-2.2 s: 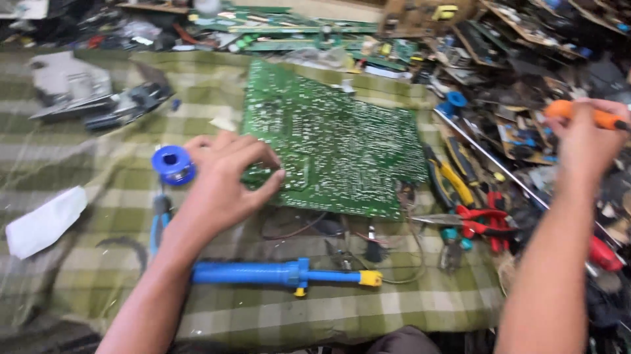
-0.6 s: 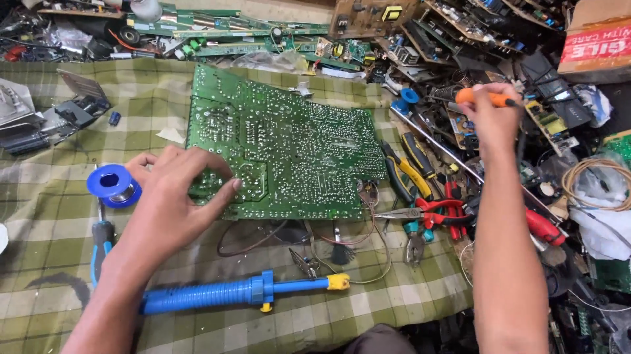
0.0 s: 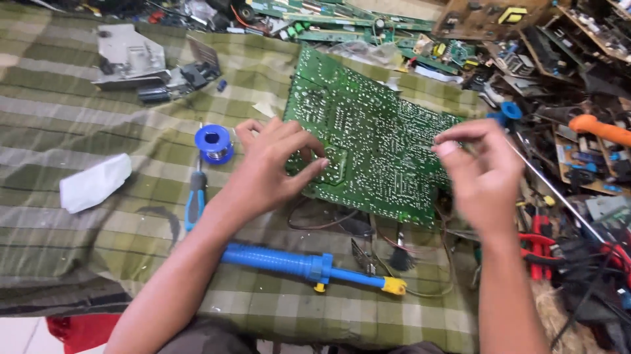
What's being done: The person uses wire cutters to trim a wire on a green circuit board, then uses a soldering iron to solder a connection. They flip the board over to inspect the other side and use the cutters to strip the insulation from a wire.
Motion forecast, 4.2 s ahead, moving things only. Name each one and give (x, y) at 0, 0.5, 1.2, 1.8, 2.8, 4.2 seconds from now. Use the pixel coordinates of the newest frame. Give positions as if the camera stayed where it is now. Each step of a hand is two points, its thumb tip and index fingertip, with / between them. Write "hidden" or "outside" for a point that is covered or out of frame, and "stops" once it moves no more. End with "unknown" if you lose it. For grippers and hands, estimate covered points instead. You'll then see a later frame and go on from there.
green circuit board: (367, 143) (367, 143) (367, 143) (367, 143) (368, 145) (383, 105)
left hand: (327, 165)/(320, 160) (328, 160)/(320, 152) (325, 161)/(321, 156) (327, 160)/(322, 158) (331, 155)/(324, 154) (310, 130)/(302, 121)
right hand: (453, 144)/(458, 137) (397, 187)/(400, 178) (376, 216)/(380, 185) (437, 172)/(442, 163) (436, 219)/(445, 188) (465, 149)/(498, 150)

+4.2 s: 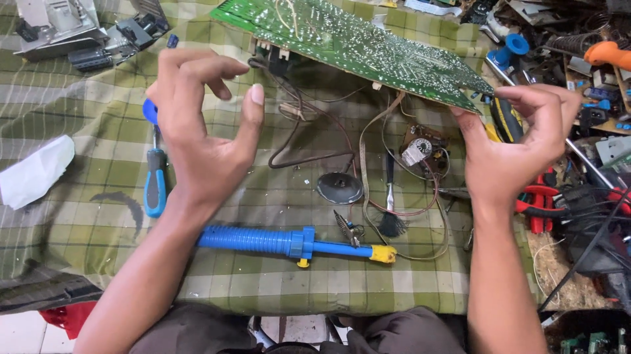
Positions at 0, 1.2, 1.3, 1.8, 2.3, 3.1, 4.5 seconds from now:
green circuit board: (355, 47) (380, 23) (379, 21) (361, 10) (366, 14) (367, 21) (360, 27)
yellow and black wire cutters: (484, 140) (484, 140) (484, 140) (484, 140) (507, 113) (447, 119) (440, 108)
left hand: (256, 87)/(243, 76) (398, 85)/(396, 80) (397, 82)/(396, 75) (404, 74)/(403, 69) (401, 74)/(395, 74) (399, 84)/(396, 77) (392, 90)/(391, 85)
right hand: (459, 96)/(499, 93) (483, 69)/(521, 70) (485, 72)/(526, 64) (502, 159)/(514, 150) (502, 132)/(501, 134) (452, 128)/(449, 132) (434, 122)/(443, 124)

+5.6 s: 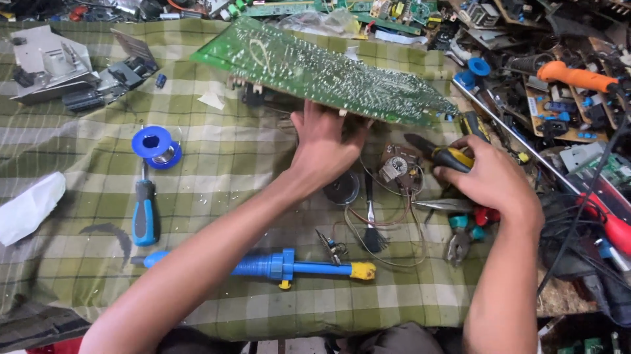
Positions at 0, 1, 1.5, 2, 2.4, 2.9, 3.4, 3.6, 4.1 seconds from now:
green circuit board: (325, 77) (323, 89) (317, 116) stops
yellow and black wire cutters: (444, 156) (491, 151) (491, 151) (511, 130) (525, 114) (516, 109) (489, 121) (489, 123) (460, 149)
left hand: (360, 135)/(355, 129) (326, 229)/(345, 216) (438, 287)/(442, 279) (429, 256)/(419, 248) (417, 245)/(409, 236) (418, 242)/(411, 235) (415, 241)/(411, 239) (417, 237)/(413, 234) (413, 216)/(410, 202)
right hand: (438, 171)/(454, 151) (417, 153)/(439, 117) (446, 170)/(454, 141) (493, 139)/(496, 137) (508, 130)/(509, 129) (488, 121)/(489, 117) (488, 128)/(484, 130) (482, 133)/(478, 134) (450, 138)/(469, 129)

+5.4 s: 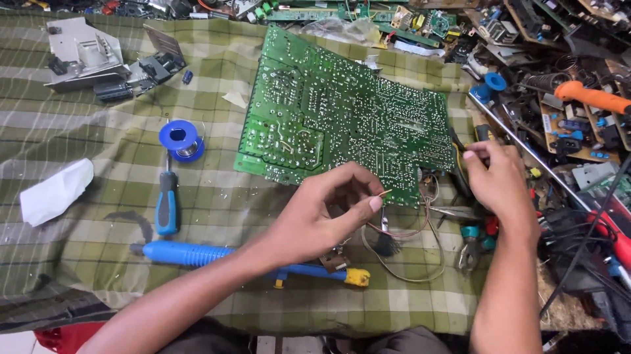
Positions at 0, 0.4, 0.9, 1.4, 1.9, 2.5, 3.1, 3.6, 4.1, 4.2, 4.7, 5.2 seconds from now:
yellow and black wire cutters: (461, 163) (468, 159) (465, 144) (408, 177) (405, 180) (405, 181) (405, 182) (404, 181) (404, 183) (405, 183) (407, 186) (415, 189)
short thin yellow wire: (384, 194) (386, 196) (373, 178) (361, 170) (363, 174) (364, 174) (363, 174) (363, 173) (363, 175) (363, 174) (366, 177) (372, 188)
left hand: (379, 201)/(379, 198) (382, 207)/(379, 206) (371, 190)/(367, 189) (359, 178)/(354, 178) (360, 183)/(359, 181) (361, 183)/(360, 182) (359, 181)/(357, 179) (359, 181)/(357, 179) (359, 183)/(357, 180) (359, 182)/(357, 180) (361, 182)/(358, 182) (366, 191)/(364, 189)
right hand: (467, 157)/(470, 148) (460, 166)/(467, 151) (465, 154)/(474, 148) (396, 216)/(421, 196) (400, 203)/(420, 197) (398, 209)/(418, 200) (397, 215)/(414, 197) (395, 210)/(412, 198) (396, 211)/(414, 202) (396, 212)/(417, 201) (389, 194)/(407, 170) (389, 189)/(414, 173)

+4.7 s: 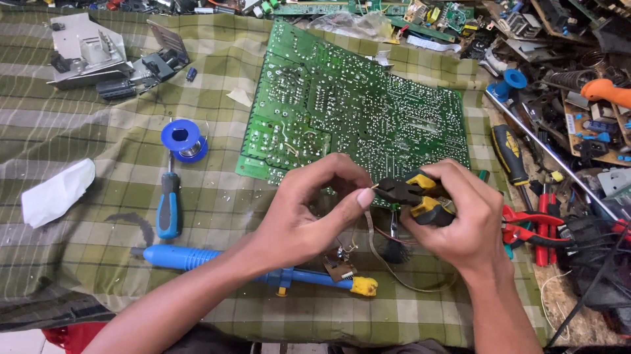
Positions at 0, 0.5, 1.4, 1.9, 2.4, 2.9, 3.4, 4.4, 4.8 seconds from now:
short thin yellow wire: (375, 187) (381, 200) (367, 181) (369, 182) (369, 183) (370, 186) (372, 188) (363, 180) hidden
left hand: (369, 193)/(366, 191) (374, 204)/(373, 200) (365, 188)/(355, 188) (368, 192)/(363, 190) (364, 194)/(362, 193) (366, 197)/(363, 196) (368, 199)/(364, 200) (363, 192)/(360, 193) (359, 193)/(350, 203)
right hand: (399, 203)/(419, 177) (400, 197)/(427, 180) (399, 190)/(423, 199) (395, 196)/(420, 200) (394, 198)/(419, 204) (402, 201)/(430, 176) (404, 204)/(416, 186) (401, 189)/(424, 203) (409, 191)/(440, 212)

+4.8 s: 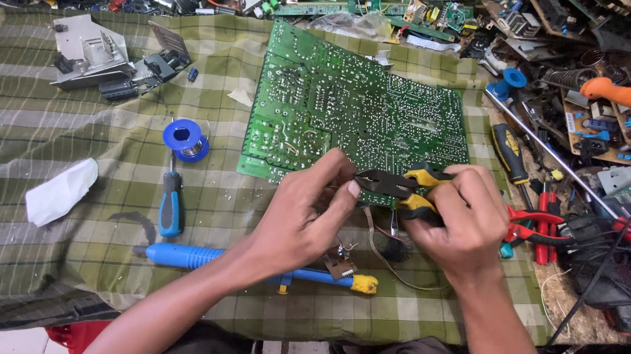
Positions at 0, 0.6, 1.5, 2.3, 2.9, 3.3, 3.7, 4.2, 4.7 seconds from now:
yellow and black wire cutters: (411, 191) (399, 208) (388, 216) (401, 201) (394, 203) (391, 207) (460, 201) (496, 172) (411, 196)
short thin yellow wire: hidden hidden hidden (360, 181) hidden hidden hidden hidden (348, 177)
left hand: (356, 190)/(348, 199) (356, 207)/(333, 224) (373, 203)/(328, 224) (376, 195)/(332, 203) (355, 186)/(349, 190) (352, 199)/(336, 212) (331, 177)/(322, 198) (341, 188)/(339, 196) (337, 187)/(343, 185)
right hand: (406, 188)/(437, 208) (381, 212)/(403, 210) (380, 236)/(375, 249) (382, 215)/(403, 233) (378, 214)/(412, 229) (377, 214)/(401, 223) (435, 198)/(445, 197) (477, 179)/(467, 179) (398, 204)/(415, 209)

